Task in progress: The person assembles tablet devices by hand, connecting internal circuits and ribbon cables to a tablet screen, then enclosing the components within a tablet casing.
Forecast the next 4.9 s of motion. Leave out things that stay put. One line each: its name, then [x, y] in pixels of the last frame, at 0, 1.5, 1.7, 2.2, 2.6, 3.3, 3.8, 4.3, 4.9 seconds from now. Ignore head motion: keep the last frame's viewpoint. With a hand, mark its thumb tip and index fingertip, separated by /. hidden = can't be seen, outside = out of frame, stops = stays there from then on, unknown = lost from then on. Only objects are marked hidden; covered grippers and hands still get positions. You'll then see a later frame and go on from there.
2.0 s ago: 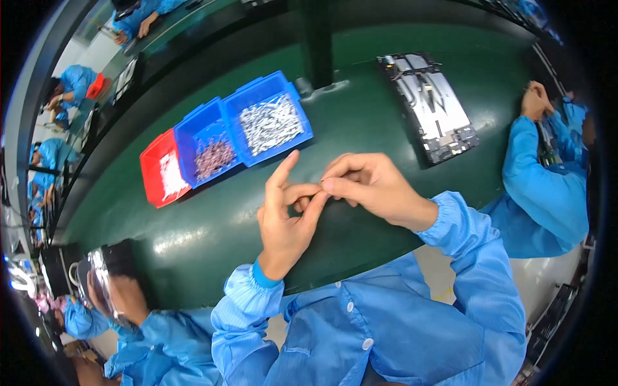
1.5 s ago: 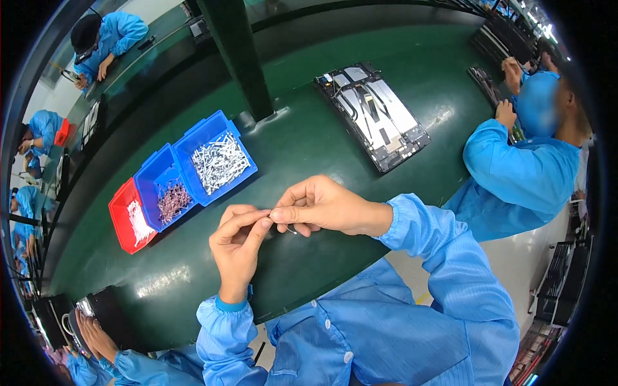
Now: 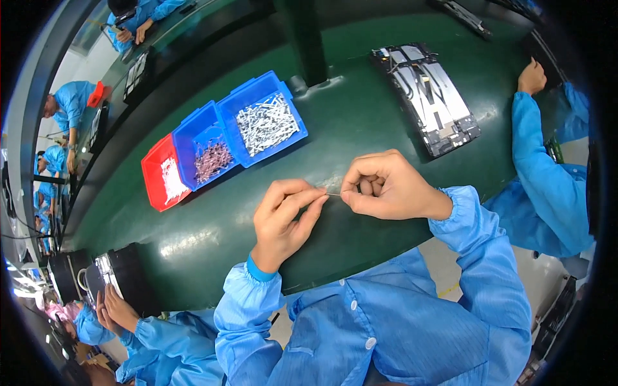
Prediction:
open tablet screen assembly with ribbon cables: [464, 16] [430, 6] [418, 4] [428, 146] [347, 214] [347, 232] stops
thin small flex wire: [333, 194] [343, 183] [342, 182] [335, 185] [332, 225] [348, 237] [314, 230] [304, 219] [305, 222]
left hand: [321, 197]/[320, 190] [326, 191]/[324, 184] [327, 188]/[325, 184] [315, 193]/[313, 186] [322, 231]/[318, 223] [336, 241]/[333, 235] [308, 234]/[304, 228] [297, 225]/[295, 218] [300, 223]/[299, 228]
right hand: [349, 201]/[352, 199] [454, 16]/[462, 25] [441, 12]/[447, 18] [472, 197]/[472, 181] [382, 292]/[377, 298] [382, 192]/[384, 170] [327, 235]/[322, 226] [319, 222]/[318, 215] [319, 224]/[319, 219]

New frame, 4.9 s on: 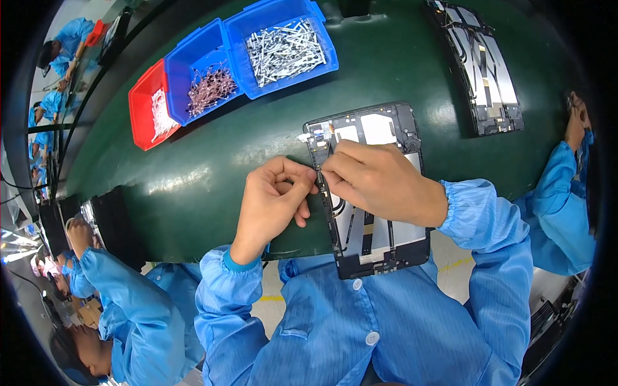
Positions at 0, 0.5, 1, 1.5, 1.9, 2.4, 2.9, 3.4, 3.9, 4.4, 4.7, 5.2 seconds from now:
thin small flex wire: [319, 174] [318, 173] [318, 173] [323, 170] [329, 165] hidden hidden hidden hidden hidden hidden hidden
small white button strip: hidden hidden hidden hidden hidden hidden hidden [315, 129] [325, 169] [331, 163] [385, 142] [387, 129]
left hand: [312, 173]/[310, 179] [312, 176]/[309, 182] [308, 176]/[310, 178] [312, 172]/[312, 174] [323, 168]/[314, 164] [309, 154]/[303, 152] [307, 152]/[302, 151] [309, 150]/[315, 145] [308, 149]/[318, 154] [310, 154]/[320, 163] [169, 113]/[182, 113] [291, 190]/[274, 161]
right hand: [336, 180]/[338, 173] [330, 184]/[340, 174] [335, 180]/[339, 173] [343, 178]/[343, 171] [346, 165]/[349, 158] [310, 55]/[315, 55] [309, 54]/[309, 53] [315, 111]/[316, 112] [344, 182]/[339, 166] [345, 169]/[348, 163] [388, 146]/[390, 143] [392, 123]/[391, 126]

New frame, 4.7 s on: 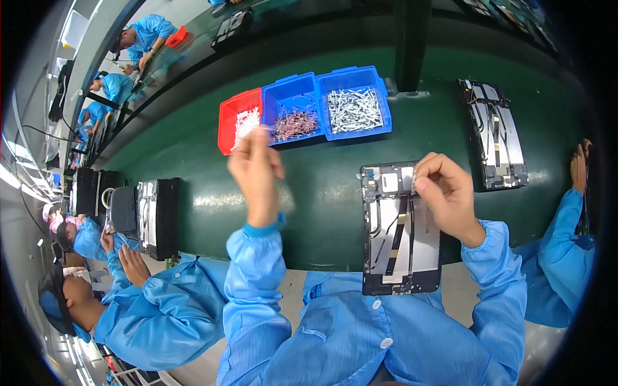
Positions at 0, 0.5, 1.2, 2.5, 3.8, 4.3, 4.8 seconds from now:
open tablet screen assembly with ribbon cables: [401, 229] [401, 229] [420, 126] [420, 125] [429, 133] [419, 126] [490, 143]
small white button strip: [414, 180] [417, 177] [481, 145] [448, 166] [451, 180] hidden hidden
left hand: [265, 130]/[272, 134] [341, 213]/[330, 191] [423, 180]/[424, 164] [413, 175]/[405, 129] [415, 177]/[417, 153] [411, 176]/[405, 152] [431, 185]/[412, 169]
right hand: [416, 184]/[418, 182] [421, 172]/[420, 175] [486, 146]/[487, 148] [451, 172]/[456, 172] [457, 163]/[457, 158] [488, 173]/[496, 143] [523, 174]/[512, 174]

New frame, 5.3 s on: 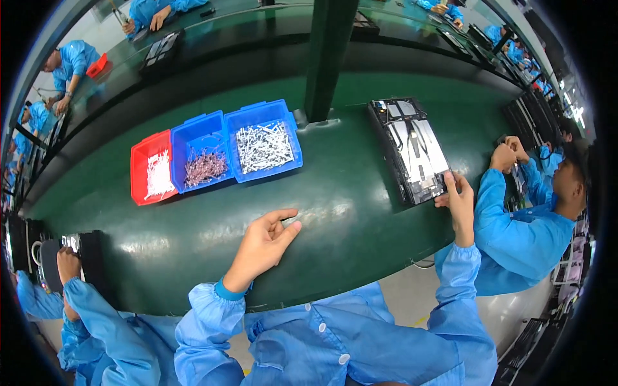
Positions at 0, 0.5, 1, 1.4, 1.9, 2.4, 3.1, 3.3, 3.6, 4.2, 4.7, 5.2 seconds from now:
open tablet screen assembly with ribbon cables: [411, 150] [355, 84] [213, 100] stops
open tablet screen assembly with ribbon cables: [406, 159] [359, 100] hidden hidden hidden hidden hidden hidden hidden hidden hidden hidden
open tablet screen assembly with ribbon cables: hidden hidden hidden hidden [445, 79] [445, 79] [445, 79] [445, 79] [445, 79] [445, 79] [445, 79] [431, 72]
thin small flex wire: hidden hidden hidden hidden [210, 148] [193, 147] [304, 199] [306, 200] [308, 203] [307, 202] [310, 197] [318, 200]
left hand: [301, 225]/[295, 215] [305, 229]/[305, 220] [280, 220]/[279, 212] [217, 163]/[213, 155] [206, 155]/[202, 151] [194, 155]/[190, 148] [299, 205]/[299, 194] [301, 207]/[302, 195] [301, 208]/[304, 199] [302, 207]/[303, 198] [292, 206]/[292, 200] [303, 207]/[302, 203]
right hand: [448, 171]/[445, 174] [384, 89]/[386, 101] [373, 106]/[378, 98] [352, 141]/[349, 139] [351, 141]/[348, 139] [342, 151]/[339, 147] [311, 205]/[307, 202] [314, 204]/[313, 202] [315, 209]/[314, 206] [317, 208]/[318, 205] [322, 196]/[324, 194] [444, 86]/[442, 89]

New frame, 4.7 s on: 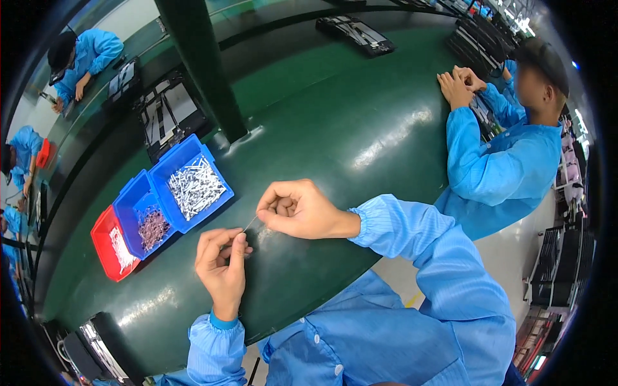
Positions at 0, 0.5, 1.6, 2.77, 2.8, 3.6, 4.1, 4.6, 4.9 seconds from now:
open tablet screen assembly with ribbon cables: [356, 34] [348, 33] [301, 220] [302, 257] stops
thin small flex wire: [250, 223] [264, 219] [293, 230] [263, 271] [261, 272] [256, 247] [255, 247] [255, 247] [261, 244]
left hand: [238, 237]/[236, 232] [252, 232]/[250, 228] [286, 242]/[281, 235] [258, 275]/[251, 269] [258, 276]/[251, 270] [248, 251]/[248, 249] [249, 250]/[248, 251] [249, 251]/[249, 251] [255, 248]/[251, 247]
right hand: [261, 219]/[262, 215] [367, 42]/[366, 46] [343, 261]/[334, 286] [277, 280]/[273, 267] [275, 280]/[270, 268] [271, 249]/[271, 244] [269, 251]/[269, 245] [269, 251]/[270, 245] [275, 247]/[274, 242]

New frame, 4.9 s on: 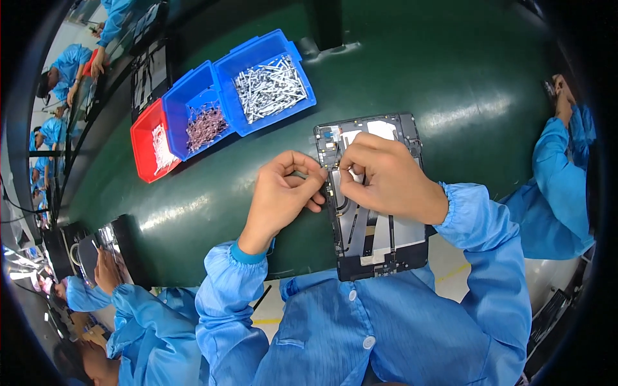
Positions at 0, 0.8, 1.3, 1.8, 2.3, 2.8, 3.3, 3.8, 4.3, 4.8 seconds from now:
open tablet screen assembly with ribbon cables: [373, 198] [373, 198] [373, 198] [373, 198] [373, 198] [373, 198] [373, 198] [376, 199] [363, 131] [320, 93]
small white button strip: hidden hidden [288, 93] [293, 108] [313, 151] [317, 170] [347, 139] [389, 146] [442, 115] [378, 176]
left hand: [322, 173]/[318, 171] [328, 163]/[323, 162] [304, 145]/[308, 143] [295, 140]/[302, 139] [303, 152]/[307, 149] [305, 170]/[309, 170] [159, 156]/[160, 158] [340, 210]/[317, 174] [372, 173]/[373, 170] [360, 151]/[348, 130]
right hand: [348, 178]/[350, 173] [297, 84]/[298, 82] [297, 93]/[301, 90] [295, 94]/[301, 97] [328, 153]/[330, 151] [331, 172]/[327, 166] [353, 136]/[352, 130] [390, 140]/[394, 142] [450, 122]/[448, 117] [389, 174]/[395, 167]

